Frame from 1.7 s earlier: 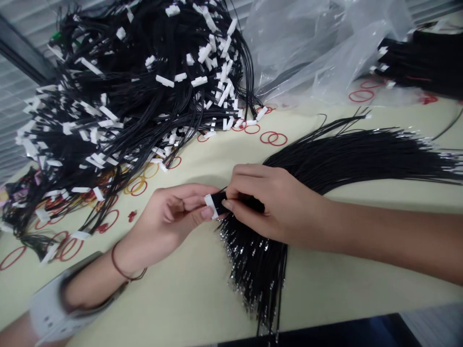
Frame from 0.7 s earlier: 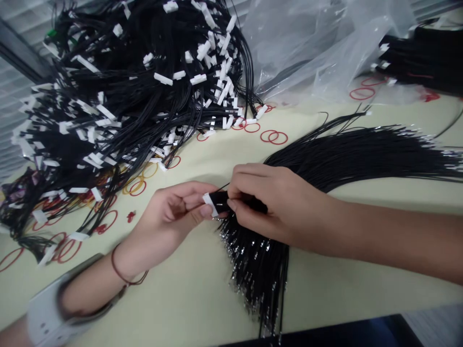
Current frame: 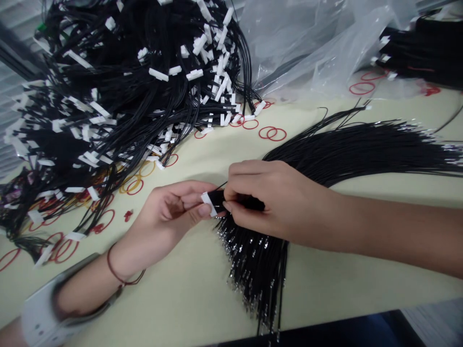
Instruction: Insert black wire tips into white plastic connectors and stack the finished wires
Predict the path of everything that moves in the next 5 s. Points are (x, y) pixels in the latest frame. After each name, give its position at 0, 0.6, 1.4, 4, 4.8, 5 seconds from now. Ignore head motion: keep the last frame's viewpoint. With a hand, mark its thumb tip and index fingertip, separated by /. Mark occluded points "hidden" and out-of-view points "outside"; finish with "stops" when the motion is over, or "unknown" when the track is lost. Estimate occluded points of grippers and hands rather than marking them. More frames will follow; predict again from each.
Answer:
black wire harness with white connectors: (216, 200) (213, 199) (218, 160) hidden hidden hidden
left hand: (219, 207)/(222, 194) (219, 205)/(219, 188) (205, 161)/(204, 153) (288, 165)/(275, 143) (261, 170)/(265, 163) (223, 193)/(234, 179)
right hand: (229, 202)/(237, 211) (225, 202)/(230, 212) (218, 187)/(209, 152) unknown

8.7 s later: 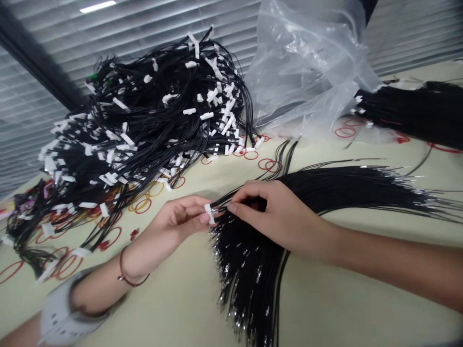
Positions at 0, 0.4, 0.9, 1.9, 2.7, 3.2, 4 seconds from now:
black wire harness with white connectors: (226, 197) (226, 198) (226, 199) (227, 201) (227, 203) (226, 212) (231, 186)
left hand: (215, 215)/(218, 211) (215, 215)/(219, 211) (215, 217)/(219, 213) (217, 219)/(225, 214) (218, 222)/(226, 209) (224, 226)/(235, 218) (216, 211)/(216, 204)
right hand: (232, 207)/(229, 214) (232, 206)/(232, 214) (233, 208)/(232, 214) (236, 212)/(232, 219) (234, 214)/(231, 220) (234, 217)/(232, 223) (246, 223)/(239, 226)

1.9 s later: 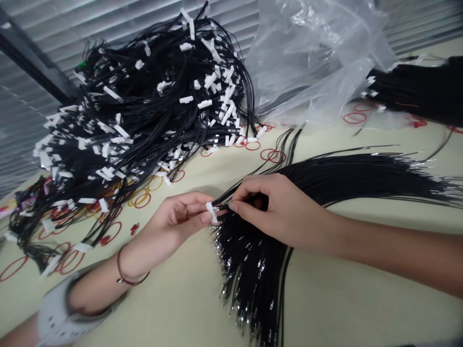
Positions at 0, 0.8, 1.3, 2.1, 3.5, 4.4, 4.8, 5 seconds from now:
black wire harness with white connectors: (227, 194) (228, 195) (227, 205) (231, 178) (231, 188) (229, 190) stops
left hand: (217, 213)/(226, 207) (219, 216)/(227, 203) (225, 219)/(236, 211) (216, 204)/(216, 197) (218, 209)/(222, 201) (218, 210)/(224, 199) stops
right hand: (237, 205)/(233, 213) (235, 207)/(232, 213) (236, 210)/(233, 217) (248, 217)/(241, 219) (236, 204)/(238, 212) (238, 210)/(237, 216) stops

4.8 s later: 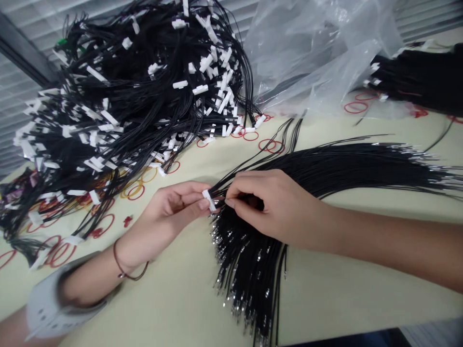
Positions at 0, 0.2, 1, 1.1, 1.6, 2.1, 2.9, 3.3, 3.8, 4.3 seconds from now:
black wire harness with white connectors: (226, 181) (227, 182) (220, 198) (220, 199) (221, 189) (221, 187) (218, 201) (226, 188) (222, 188) (220, 192)
left hand: (215, 201)/(222, 189) (215, 203)/(222, 190) (220, 210)/(228, 194) (218, 211)/(227, 196) (216, 201)/(219, 193) (214, 200)/(219, 196) (217, 207)/(227, 194) (214, 200)/(222, 191) (217, 202)/(225, 187) (214, 199)/(225, 188)
right hand: (236, 202)/(230, 208) (235, 203)/(230, 210) (234, 210)/(230, 216) (233, 212)/(232, 219) (230, 192)/(234, 200) (235, 191)/(231, 196) (230, 202)/(230, 207) (243, 168)/(228, 175) (233, 200)/(230, 206) (242, 200)/(222, 192)

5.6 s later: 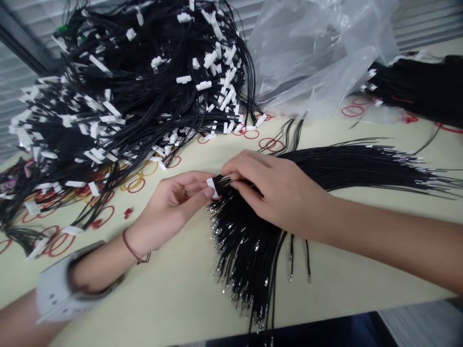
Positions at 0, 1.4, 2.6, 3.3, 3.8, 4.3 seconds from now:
black wire harness with white connectors: (223, 182) (225, 177) (223, 181) (227, 172) (221, 178) (219, 181)
left hand: (217, 190)/(221, 180) (210, 185)/(214, 178) (212, 189)/(215, 177) (198, 195)/(215, 181) (203, 180)/(205, 186) (208, 191)/(215, 184)
right hand: (242, 182)/(226, 180) (247, 188)/(253, 196) (238, 191)/(240, 194) (249, 205)/(249, 213) (243, 194)/(241, 203) (239, 183)/(236, 191)

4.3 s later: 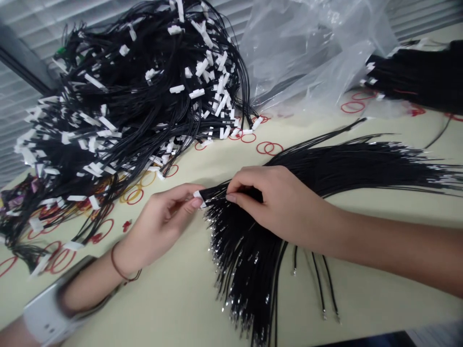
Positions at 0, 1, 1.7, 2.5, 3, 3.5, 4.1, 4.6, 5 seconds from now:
black wire harness with white connectors: (216, 191) (214, 191) (215, 192) (214, 197) (213, 197) (214, 198) (214, 201) stops
left hand: (204, 202)/(211, 194) (205, 196)/(214, 195) (205, 196)/(216, 190) (207, 199)/(217, 196) (207, 200)/(218, 195) (210, 202)/(220, 195) (209, 206)/(218, 200) (209, 209)/(221, 200) (209, 211)/(222, 203)
right hand: (235, 193)/(232, 200) (235, 192)/(236, 198) (233, 193)/(234, 199) (230, 192)/(232, 198) (232, 200)/(233, 205) (232, 198)/(234, 204) (230, 199)/(232, 206) (231, 203)/(229, 207) (234, 203)/(226, 207)

